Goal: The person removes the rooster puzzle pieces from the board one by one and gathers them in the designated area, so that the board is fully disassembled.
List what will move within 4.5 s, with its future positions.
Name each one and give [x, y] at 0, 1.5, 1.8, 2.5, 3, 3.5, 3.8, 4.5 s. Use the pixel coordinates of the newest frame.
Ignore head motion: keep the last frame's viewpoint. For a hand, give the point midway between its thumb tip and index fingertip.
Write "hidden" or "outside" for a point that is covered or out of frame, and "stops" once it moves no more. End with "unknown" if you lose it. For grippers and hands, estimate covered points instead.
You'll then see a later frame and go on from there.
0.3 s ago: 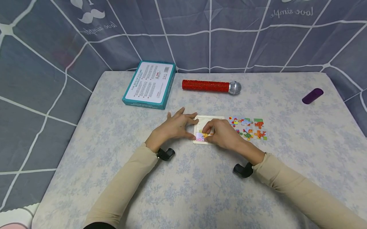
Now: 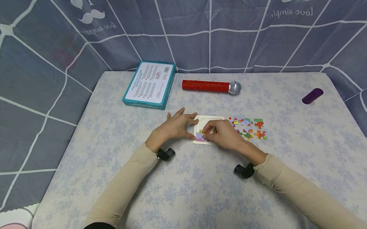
pink and lavender corner puzzle piece: [200, 136] [237, 147] [237, 147] hidden hidden hidden hidden hidden
right hand: [202, 135] [239, 145] [239, 144] [218, 136] [214, 138] stops

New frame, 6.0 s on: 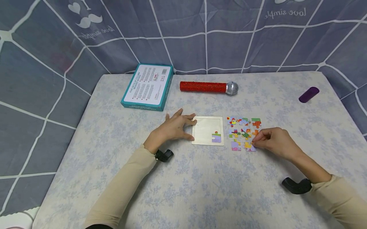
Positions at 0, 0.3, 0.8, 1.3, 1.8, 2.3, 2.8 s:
green and lavender corner puzzle piece: [217, 137] [217, 137] [217, 137] [216, 137] [216, 138] [233, 139] [264, 146]
right hand: [252, 145] [251, 143] [224, 133] [216, 134] [217, 134] [232, 134] [262, 139]

